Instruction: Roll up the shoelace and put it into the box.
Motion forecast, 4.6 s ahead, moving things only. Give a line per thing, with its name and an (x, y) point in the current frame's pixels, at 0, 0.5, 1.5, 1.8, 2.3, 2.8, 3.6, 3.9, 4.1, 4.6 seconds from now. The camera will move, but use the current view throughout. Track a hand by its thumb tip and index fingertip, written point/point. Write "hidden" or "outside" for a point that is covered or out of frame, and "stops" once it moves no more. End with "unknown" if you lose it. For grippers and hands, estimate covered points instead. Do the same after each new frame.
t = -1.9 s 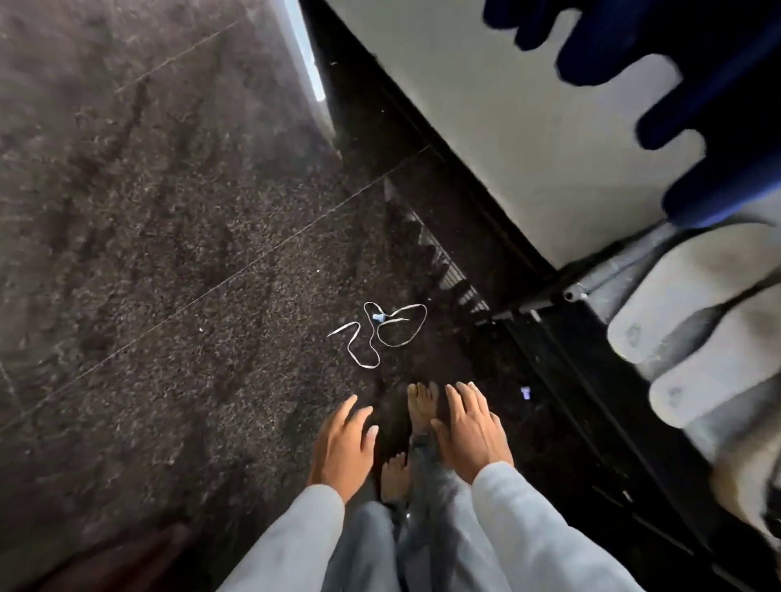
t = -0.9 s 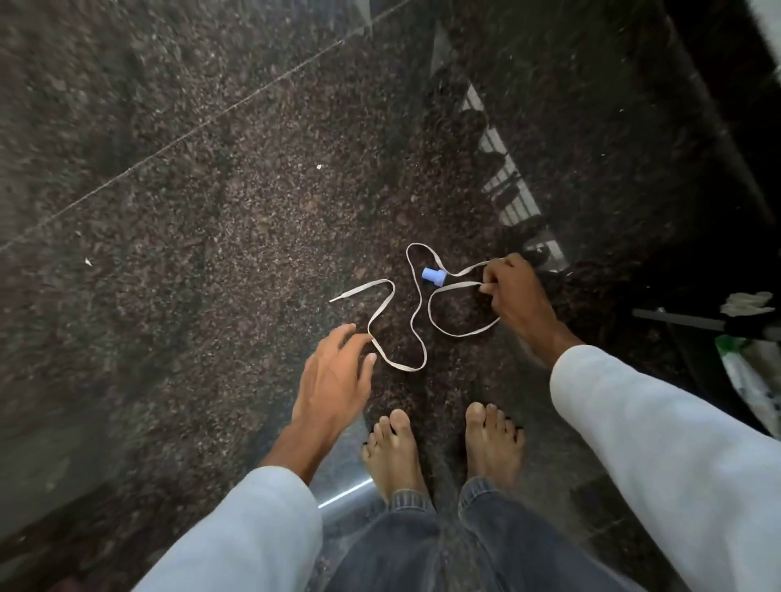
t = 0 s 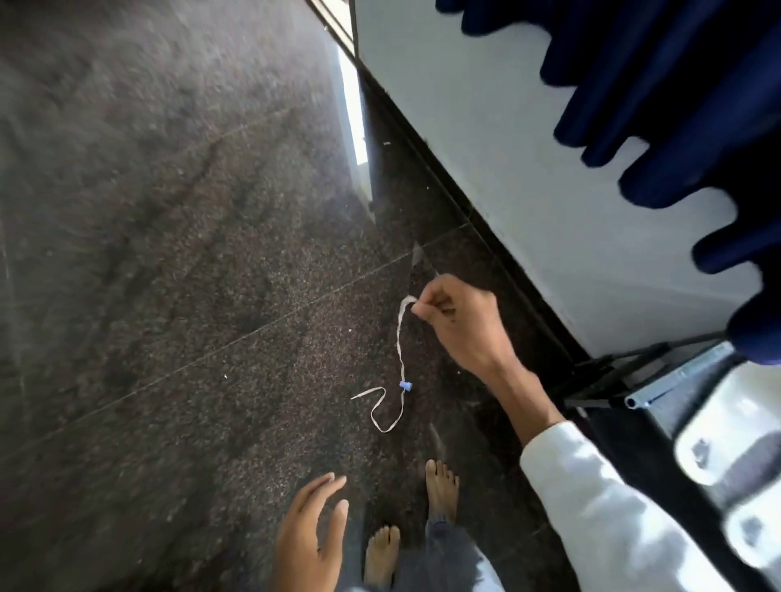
white shoelace: (400, 348) outside hidden hidden hidden hidden hidden hidden hidden hidden
left hand: (346, 498)/(354, 483) outside unknown
right hand: (417, 306)/(425, 308) outside unknown

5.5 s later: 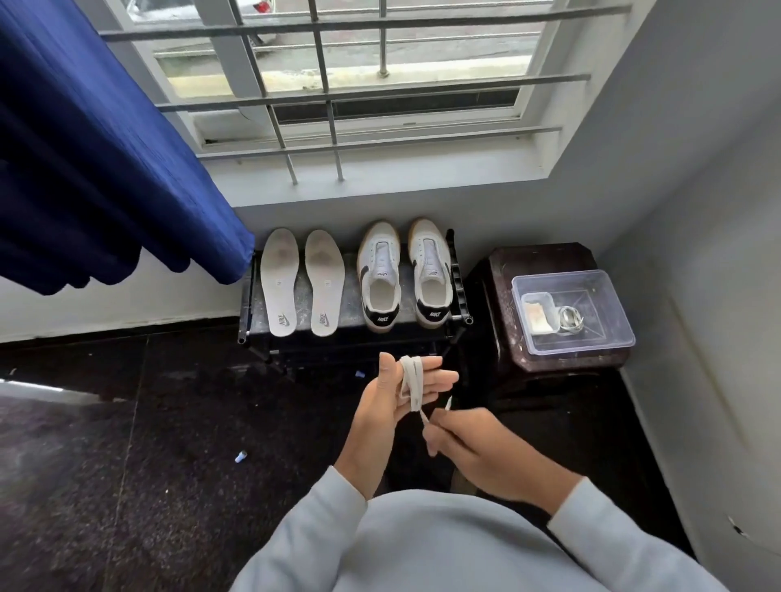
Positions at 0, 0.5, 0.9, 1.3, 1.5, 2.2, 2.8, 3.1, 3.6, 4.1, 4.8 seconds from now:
white shoelace: (414, 381) (417, 399) (398, 416) (379, 380) (380, 397) (375, 425) (445, 409) (536, 372) (610, 316) (592, 309) (598, 307)
left hand: (392, 349)/(441, 364) (386, 361)/(448, 388) (390, 374)/(434, 409) (350, 356)/(408, 360) (360, 364)/(413, 383) (365, 373)/(398, 447) (440, 362)/(445, 425) (531, 340)/(538, 381) (605, 303)/(608, 311) (594, 310)/(595, 312) (590, 322)/(589, 315)
right hand: (424, 426)/(433, 454) (423, 397)/(420, 415) (403, 363)/(409, 384) (391, 427)/(398, 453) (391, 414)/(397, 427) (389, 405)/(374, 389) (443, 387)/(444, 392) (531, 354)/(535, 356) (610, 301)/(611, 302) (599, 304)/(595, 304) (611, 312)/(601, 306)

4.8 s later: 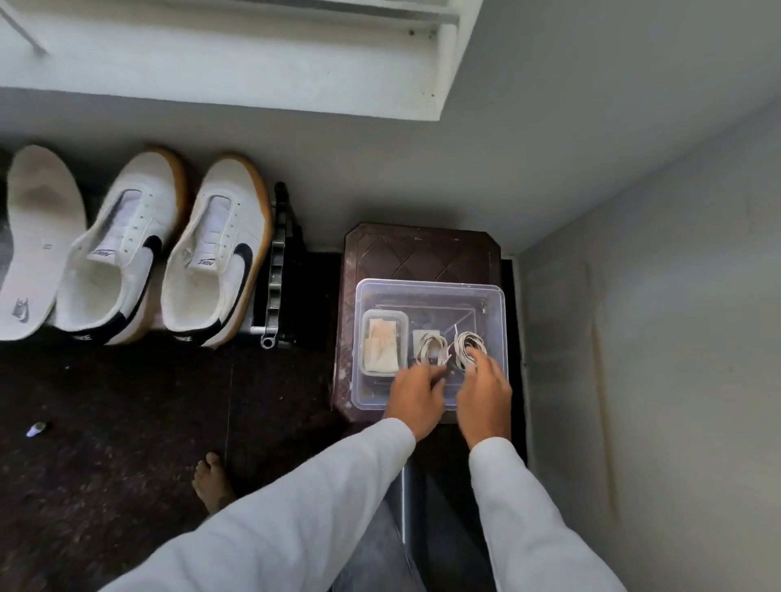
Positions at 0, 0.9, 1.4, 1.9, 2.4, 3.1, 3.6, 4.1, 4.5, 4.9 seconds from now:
small blue plastic cap: (35, 428) (35, 428) (35, 428) (35, 428) (22, 436) outside outside (382, 378) (439, 314) (431, 316)
left hand: (438, 382)/(446, 365) outside outside outside outside outside outside (352, 387)/(361, 377) (371, 347)/(380, 337) (344, 357)/(355, 348)
right hand: (476, 367)/(470, 350) outside/(31, 467) outside (21, 441)/(14, 428) (24, 439)/(24, 433) outside outside (382, 383)/(391, 372) (440, 314)/(450, 307) (426, 320)/(444, 305)

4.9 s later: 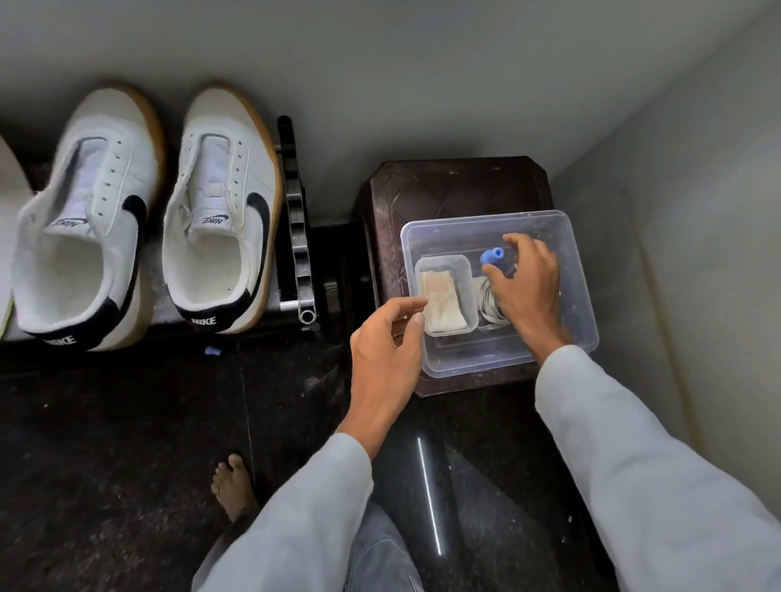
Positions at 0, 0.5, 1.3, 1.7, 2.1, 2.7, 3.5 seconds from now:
small blue plastic cap: (212, 350) (212, 350) (212, 350) (212, 350) (224, 387) (111, 481) (477, 344)
left hand: (418, 312)/(428, 299) (263, 445)/(264, 415) (144, 484)/(130, 458) (172, 427)/(160, 410) (175, 431)/(164, 415) (99, 492)/(109, 465) (419, 392)/(435, 357)
right hand: (488, 262)/(504, 242) (292, 441)/(301, 390) (181, 427)/(171, 391) (205, 376)/(198, 354) (226, 385)/(226, 384) (123, 475)/(111, 475) (473, 358)/(485, 337)

